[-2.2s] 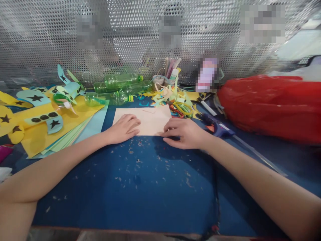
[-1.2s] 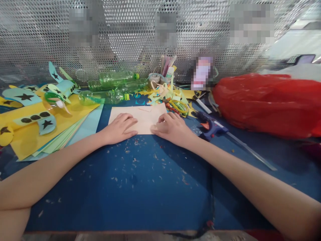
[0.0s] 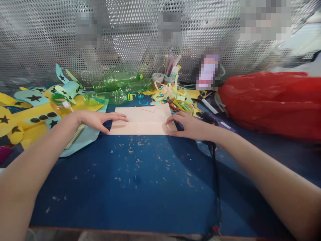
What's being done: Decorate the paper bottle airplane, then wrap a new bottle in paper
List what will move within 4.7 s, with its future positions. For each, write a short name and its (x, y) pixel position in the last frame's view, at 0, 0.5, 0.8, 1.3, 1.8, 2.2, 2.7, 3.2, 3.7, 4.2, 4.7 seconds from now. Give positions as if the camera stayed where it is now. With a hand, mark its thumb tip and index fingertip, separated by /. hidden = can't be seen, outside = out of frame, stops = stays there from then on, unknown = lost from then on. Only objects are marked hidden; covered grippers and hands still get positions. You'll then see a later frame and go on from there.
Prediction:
peach paper sheet: (142, 120) (143, 122) (143, 121) (143, 121) (144, 120) (137, 122) (133, 126) (143, 99) (148, 109) (150, 109) (137, 99)
small peach paper scrap: (149, 109) (153, 106) (156, 103) (160, 99) hidden hidden hidden hidden hidden hidden hidden
left hand: (113, 132)/(127, 120) (156, 110)/(152, 109) (157, 108)/(156, 109) (161, 105)/(161, 106) (186, 79)/(188, 80) (165, 94)/(165, 98) (116, 78)/(127, 93) (115, 84)/(142, 98) (138, 116)/(141, 110) (135, 115)/(138, 114) (126, 106)/(128, 104)
right hand: (168, 133)/(168, 125) (163, 125)/(166, 123) (164, 125)/(166, 122) (164, 125)/(166, 122) (164, 125)/(165, 123) (158, 132)/(158, 123) (170, 119)/(168, 120) (177, 107)/(180, 108) (176, 103)/(173, 111) (179, 104)/(181, 111) (173, 116)/(175, 115)

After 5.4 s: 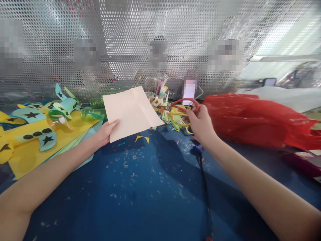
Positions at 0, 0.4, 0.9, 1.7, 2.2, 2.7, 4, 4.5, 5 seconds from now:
peach paper sheet: (130, 114) (131, 114) (131, 113) (121, 99) (120, 100) (121, 98) (129, 132) stops
red and yellow scissors: (176, 107) (180, 104) (178, 104) (157, 127) (155, 131) (171, 120) (176, 120) (166, 132) (164, 137)
left hand: (121, 120)/(123, 119) (122, 121)/(123, 119) (121, 121)/(123, 119) (113, 114)/(117, 111) (112, 113)/(115, 111) (113, 113)/(116, 110) (117, 128)/(117, 126) (154, 130)/(163, 121) (171, 115)/(173, 111)
right hand: (186, 108)/(192, 110) (191, 107)/(192, 108) (185, 109)/(195, 113) (164, 123)/(161, 126) (158, 133)/(160, 135) (162, 120)/(160, 124) (179, 108)/(163, 127) (173, 117)/(158, 147) (169, 123)/(155, 156)

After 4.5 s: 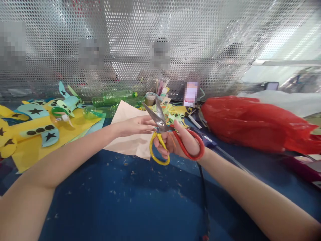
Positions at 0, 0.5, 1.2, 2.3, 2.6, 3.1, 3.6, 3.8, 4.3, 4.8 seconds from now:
peach paper sheet: (128, 133) (128, 133) (131, 132) (130, 109) (147, 118) (144, 128) (145, 131) (146, 129) (116, 91) (121, 95)
red and yellow scissors: (166, 131) (163, 137) (169, 125) (171, 121) (184, 127) (185, 119) (185, 120) (189, 118) (168, 122) (162, 128)
left hand: (154, 130)/(163, 121) (171, 116)/(174, 112) (124, 121)/(119, 115) (115, 103)/(117, 102) (122, 106)/(125, 105) (127, 116)/(128, 117) (127, 121)/(129, 122) (128, 122)/(131, 124) (106, 100)/(108, 98) (109, 104)/(112, 101)
right hand: (172, 117)/(158, 146) (169, 123)/(155, 155) (168, 117)/(159, 131) (168, 116)/(164, 128) (165, 120)/(161, 123) (172, 114)/(161, 116) (165, 122)/(166, 120) (169, 117)/(173, 120) (170, 114)/(163, 131) (160, 124)/(161, 141)

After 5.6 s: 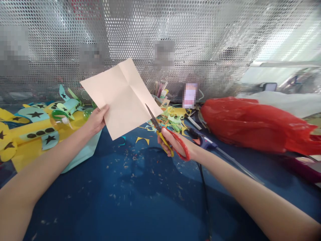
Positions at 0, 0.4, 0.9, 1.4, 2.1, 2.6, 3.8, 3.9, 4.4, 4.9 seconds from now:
peach paper sheet: (121, 98) (121, 97) (121, 97) (121, 97) (121, 98) (127, 102) (131, 107) stops
left hand: (109, 106)/(112, 104) (109, 106)/(113, 104) (109, 106)/(113, 103) (109, 106)/(113, 103) (109, 106)/(113, 103) (114, 108)/(117, 107) (117, 110)/(120, 109) stops
right hand: (160, 127)/(161, 143) (159, 127)/(161, 143) (158, 127)/(166, 142) (158, 126)/(166, 142) (158, 126)/(166, 143) (161, 124)/(162, 143) (163, 121)/(161, 146) (162, 122)/(162, 145) (161, 124)/(164, 142) (159, 124)/(164, 142)

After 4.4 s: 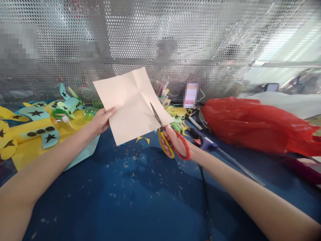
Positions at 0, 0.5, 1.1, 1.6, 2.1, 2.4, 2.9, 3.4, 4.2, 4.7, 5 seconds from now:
peach paper sheet: (132, 105) (132, 105) (132, 105) (131, 105) (134, 109) (135, 107) (136, 109) (131, 111) (132, 114) stops
left hand: (117, 108)/(120, 108) (116, 109)/(120, 108) (117, 109)/(120, 108) (116, 109)/(121, 107) (120, 110)/(123, 111) (120, 110)/(124, 111) (120, 111)/(124, 110) (120, 111)/(123, 111) (120, 115)/(122, 115) stops
right hand: (162, 123)/(165, 142) (160, 123)/(165, 141) (159, 124)/(166, 141) (158, 125)/(167, 141) (158, 123)/(163, 142) (161, 124)/(163, 142) (163, 122)/(160, 141) (168, 118)/(165, 146) stops

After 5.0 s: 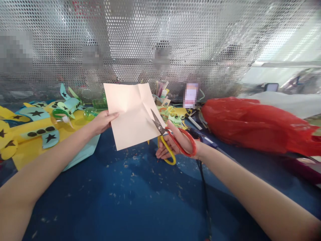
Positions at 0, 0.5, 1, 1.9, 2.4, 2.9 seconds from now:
right hand: (167, 118)/(162, 147) (161, 123)/(162, 145) (162, 122)/(168, 143) (162, 123)/(168, 144) unknown

